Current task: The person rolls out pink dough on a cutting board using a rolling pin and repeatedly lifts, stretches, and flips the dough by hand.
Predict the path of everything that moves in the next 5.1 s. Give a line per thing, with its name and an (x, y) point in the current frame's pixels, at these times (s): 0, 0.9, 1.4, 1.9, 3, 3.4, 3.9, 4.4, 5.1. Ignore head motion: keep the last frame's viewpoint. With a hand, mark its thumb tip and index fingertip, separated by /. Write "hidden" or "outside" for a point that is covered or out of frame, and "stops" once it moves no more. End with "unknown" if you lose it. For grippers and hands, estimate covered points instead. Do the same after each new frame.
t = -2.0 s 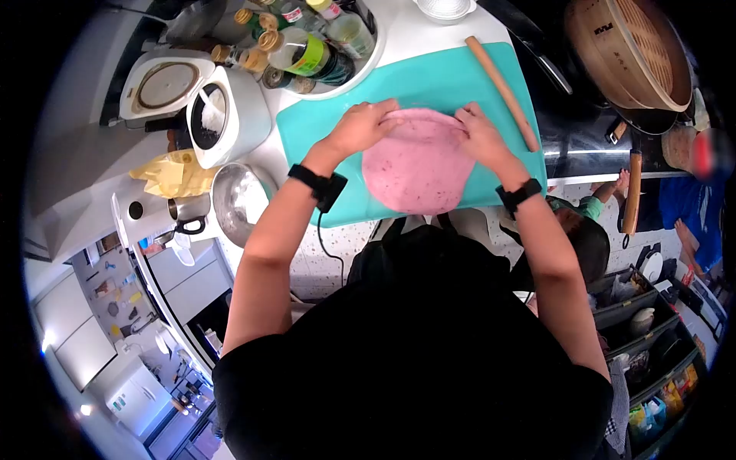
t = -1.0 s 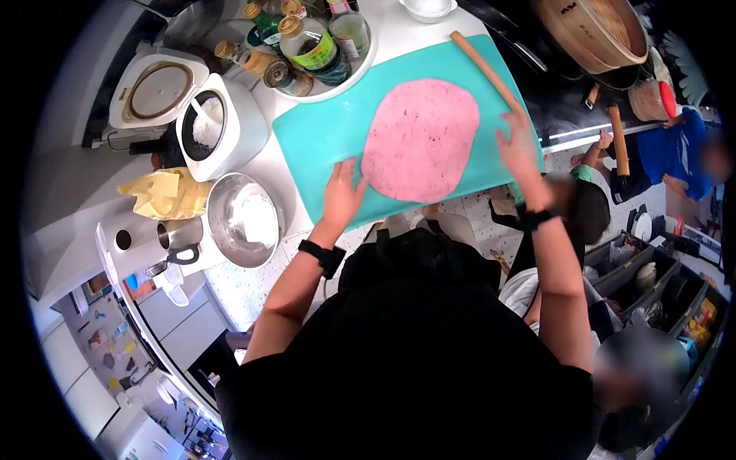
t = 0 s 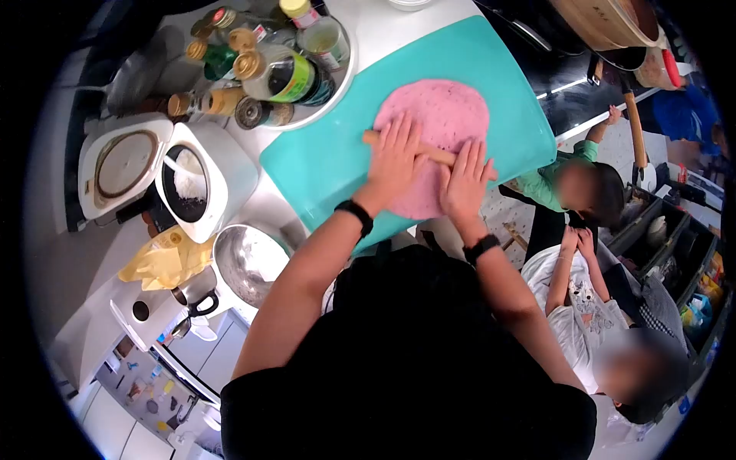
pink speckled dough sheet: (430, 144) (443, 129) (437, 143) (428, 137) (418, 137) (416, 141) (420, 141) (425, 140) (429, 150)
wooden rolling pin: (430, 153) (443, 79) (453, 70) (450, 100) (441, 93) (442, 92) (448, 89) (466, 89) (473, 95)
left hand: (425, 152)/(417, 117) (443, 40)/(441, 20) (406, 102)/(404, 77) (456, 134)/(445, 101) (466, 111)/(430, 97) (456, 106)/(418, 98) (471, 106)/(431, 97) (466, 102)/(432, 95) (485, 134)/(471, 114)
right hand: (441, 167)/(463, 143) (474, 52)/(493, 35) (486, 106)/(488, 92) (490, 105)/(490, 93) (441, 75)/(420, 53) (441, 72)/(420, 48) (450, 67)/(431, 43) (444, 66)/(425, 42) (491, 71)/(476, 72)

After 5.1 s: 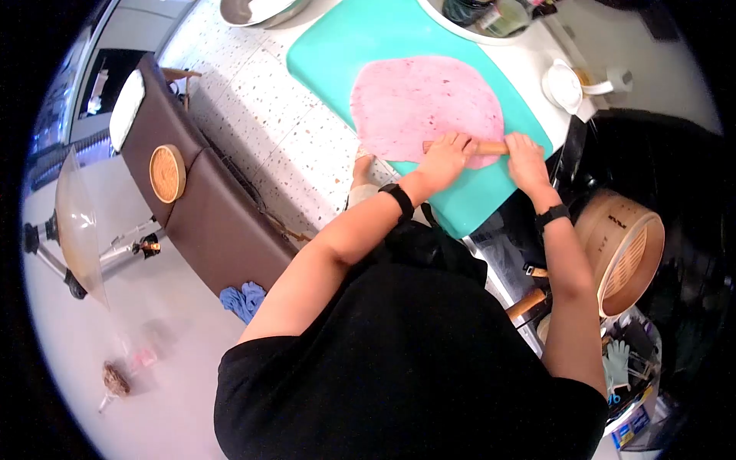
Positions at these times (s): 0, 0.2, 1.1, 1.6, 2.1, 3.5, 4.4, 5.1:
pink speckled dough sheet: (425, 109) (421, 107) (412, 99) (410, 90) (422, 100) (439, 93) (435, 97) (447, 104)
wooden rolling pin: (483, 147) (433, 120) (397, 64) (398, 47) (402, 47) (461, 48) (412, 110) (484, 111)
left hand: (457, 155)/(472, 139) (405, 139)/(416, 113) (395, 37)/(379, 12) (398, 23)/(388, 3) (388, 46)/(382, 24) (449, 22)/outside (386, 106)/(412, 83) (495, 111)/(517, 101)
right hand: (514, 153)/(509, 140) (463, 127)/(461, 112) (403, 37)/(415, 14) (416, 31)/(419, 11) (430, 55)/(434, 41) (493, 43)/(510, 34) (398, 129)/(427, 125) (499, 130)/(521, 150)

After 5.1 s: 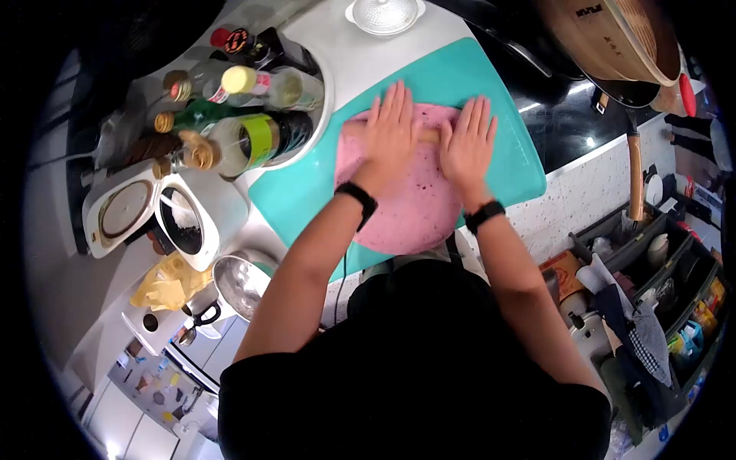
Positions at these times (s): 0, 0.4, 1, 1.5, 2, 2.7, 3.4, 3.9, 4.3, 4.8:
pink speckled dough sheet: (405, 181) (415, 177) (382, 215) (402, 186) (410, 177) (395, 258) (382, 218) (391, 192) (379, 198) (373, 202)
wooden rolling pin: (416, 133) (421, 102) (425, 105) (433, 99) (494, 114) (482, 126) (482, 126) (461, 125) (367, 225) (353, 227)
left hand: (418, 119)/(406, 87) (422, 60)/(422, 39) (334, 184)/(328, 163) (356, 146)/(348, 118) (379, 114)/(375, 103) (332, 214)/(333, 196) (314, 233)/(319, 230) (340, 220)/(324, 219) (317, 213)/(314, 216) (310, 218)/(303, 218)
right hand: (442, 122)/(469, 99) (454, 60)/(472, 40) (478, 128)/(476, 101) (479, 124)/(478, 112) (475, 126)/(481, 109) (496, 235)/(489, 219) (397, 289)/(389, 280) (480, 155)/(491, 142) (432, 208)/(415, 197) (358, 232)/(338, 206)

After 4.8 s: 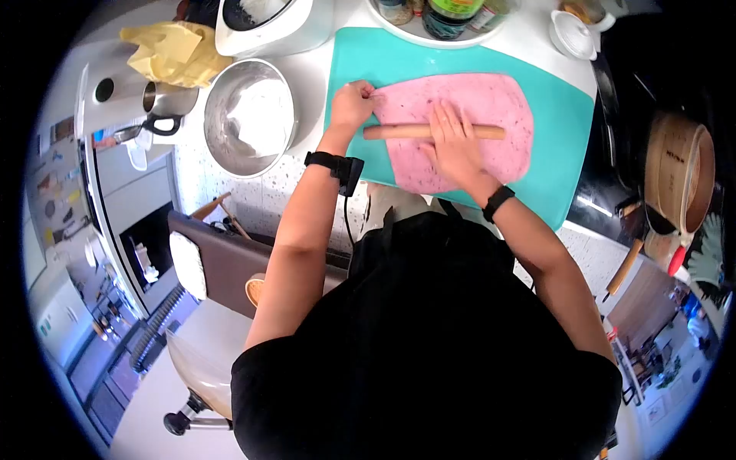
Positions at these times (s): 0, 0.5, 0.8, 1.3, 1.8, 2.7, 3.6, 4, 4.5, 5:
pink speckled dough sheet: (455, 130) (448, 125) (447, 124) (443, 119) (445, 123) (449, 128) (448, 120) (450, 121) (455, 123) (461, 125)
wooden rolling pin: (435, 132) (423, 129) (419, 115) (416, 104) (413, 123) (419, 126) (435, 140) (437, 128) (444, 144) (484, 161)
left hand: (381, 97)/(371, 92) (376, 93)/(369, 89) (377, 89)/(366, 85) (374, 85)/(363, 84) (374, 87)/(364, 86) (382, 92)/(367, 89) (438, 148)/(418, 118) (433, 115)/(409, 89) (436, 146)/(428, 119) (480, 171)/(468, 139)
right hand: (423, 141)/(429, 107) (414, 131)/(415, 100) (410, 135)/(407, 100) (404, 131)/(397, 100) (404, 143)/(399, 108) (431, 132)/(425, 110) (461, 136)/(473, 105) (459, 112)/(469, 80) (469, 144)/(473, 112) (504, 162)/(508, 137)

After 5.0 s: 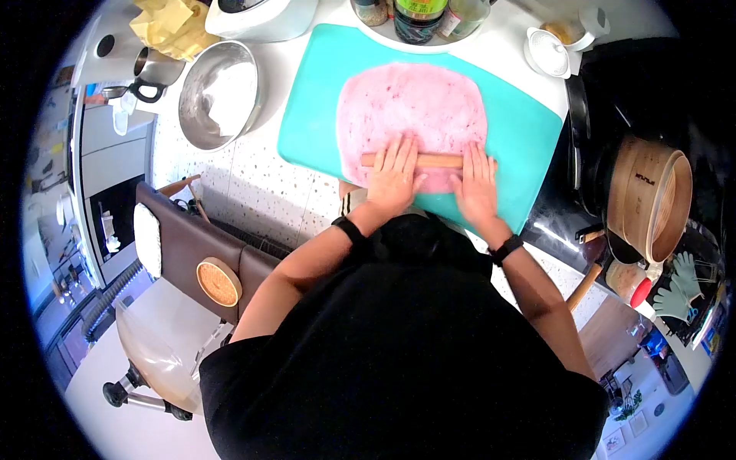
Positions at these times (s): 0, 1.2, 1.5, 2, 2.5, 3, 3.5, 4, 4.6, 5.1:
pink speckled dough sheet: (412, 124) (413, 126) (409, 131) (405, 138) (398, 132) (397, 123) (404, 119) (404, 121) (397, 135) (405, 134)
wooden rolling pin: (429, 161) (425, 134) (426, 172) (412, 197) (369, 154) (371, 125) (373, 79) (375, 112) (364, 176) (413, 163)
left hand: (425, 172)/(417, 139) (407, 114)/(398, 86) (405, 167)/(397, 137) (382, 189)/(395, 172) (361, 121)/(343, 95) (358, 95)/(349, 73) (375, 68)/(354, 47) (369, 133)/(355, 104) (359, 188)/(359, 162) (354, 172)/(343, 169)
right hand: (452, 166)/(459, 141) (454, 101)/(470, 74) (446, 165)/(459, 136) (462, 192)/(457, 176) (398, 125)/(415, 95) (392, 101)/(402, 71) (400, 71)/(417, 44) (404, 140)/(416, 110) (390, 190)/(400, 162) (451, 185)/(455, 171)

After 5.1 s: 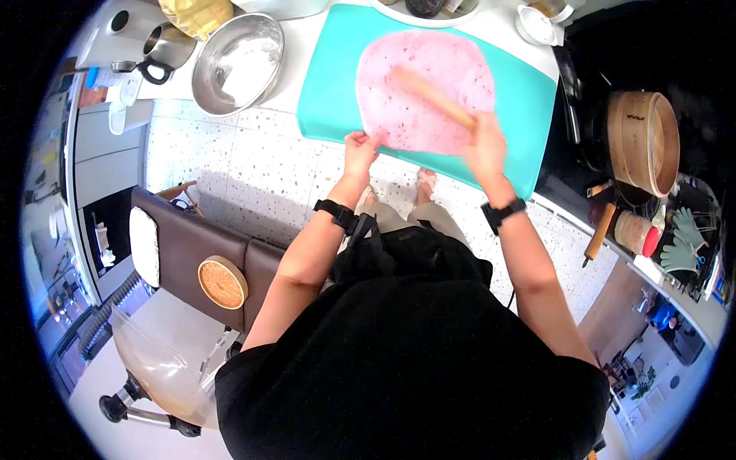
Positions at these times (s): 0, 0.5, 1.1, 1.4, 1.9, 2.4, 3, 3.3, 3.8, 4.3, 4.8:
pink speckled dough sheet: (425, 92) (430, 92) (458, 59) (522, 23) (544, 52) (489, 87) (483, 87) (488, 87) (488, 109) (469, 124) (473, 122)
wooden rolling pin: (444, 103) (555, 125) (555, 125) (555, 125) (555, 125) (573, 138) (596, 159) (618, 161) (618, 161) (618, 161) (602, 129)
left hand: (379, 128)/(366, 130) (390, 121)/(383, 126) (405, 20)/(409, 22) outside outside (445, 78)/(443, 78) (430, 87)/(430, 88) (446, 82)/(444, 82) (425, 103)/(424, 102) (412, 144)/(398, 142) (402, 135)/(389, 118)
right hand: (473, 133)/(476, 120) (491, 138)/(502, 128) (512, 66)/(506, 67) (606, 46)/(601, 43) (614, 92)/(611, 86) (507, 155)/(520, 145) (563, 157)/(571, 153) (508, 132)/(519, 135) (536, 156)/(535, 148) (506, 185)/(506, 182) (570, 140)/(579, 139)

